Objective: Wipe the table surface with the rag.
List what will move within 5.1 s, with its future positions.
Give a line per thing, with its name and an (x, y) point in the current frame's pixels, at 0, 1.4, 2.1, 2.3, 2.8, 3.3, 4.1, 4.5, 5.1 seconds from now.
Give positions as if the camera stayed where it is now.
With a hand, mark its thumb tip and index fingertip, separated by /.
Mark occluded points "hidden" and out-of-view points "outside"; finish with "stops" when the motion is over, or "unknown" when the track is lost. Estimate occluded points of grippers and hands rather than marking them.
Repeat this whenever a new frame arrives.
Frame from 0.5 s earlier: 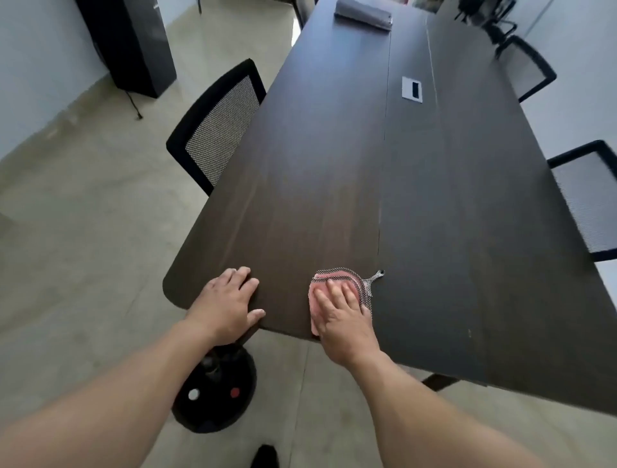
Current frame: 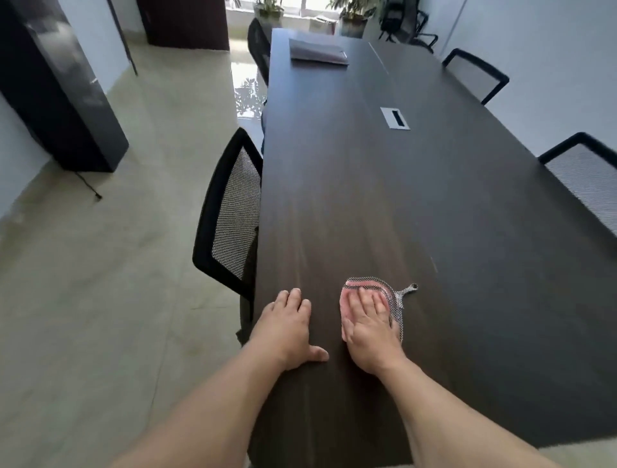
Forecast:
pink rag with grey trim: (371, 309) (315, 195) (297, 125) (305, 118) (293, 85) (310, 76) (291, 55) (287, 58) (278, 31)
left hand: (330, 350)/(308, 292) (278, 171)/(301, 161) (273, 105)/(287, 104) (274, 100)/(287, 98) (278, 72)/(282, 75) (276, 61)/(287, 65) (271, 44)/(282, 51) (281, 40)/(290, 47) (286, 19)/(288, 31)
right hand: (346, 316)/(351, 287) (292, 193)/(313, 187) (281, 122)/(303, 125) (295, 114)/(313, 117) (280, 83)/(284, 84) (303, 72)/(316, 76) (283, 49)/(299, 60) (268, 61)/(294, 54) (271, 25)/(277, 32)

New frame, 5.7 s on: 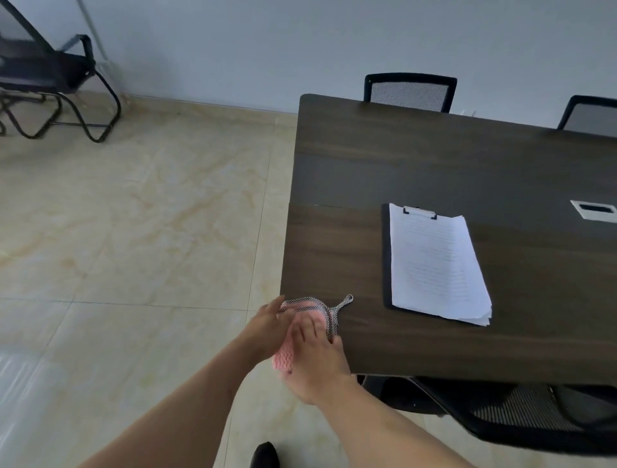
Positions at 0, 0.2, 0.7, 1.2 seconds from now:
pink rag with grey trim: (302, 330) (307, 322) (377, 245) (375, 239)
left hand: (291, 308)/(286, 296) (284, 313)/(282, 304) (250, 109)/(230, 126) outside
right hand: (284, 365)/(297, 315) (279, 354)/(304, 312) (346, 222)/(362, 185) (439, 153)/(445, 123)

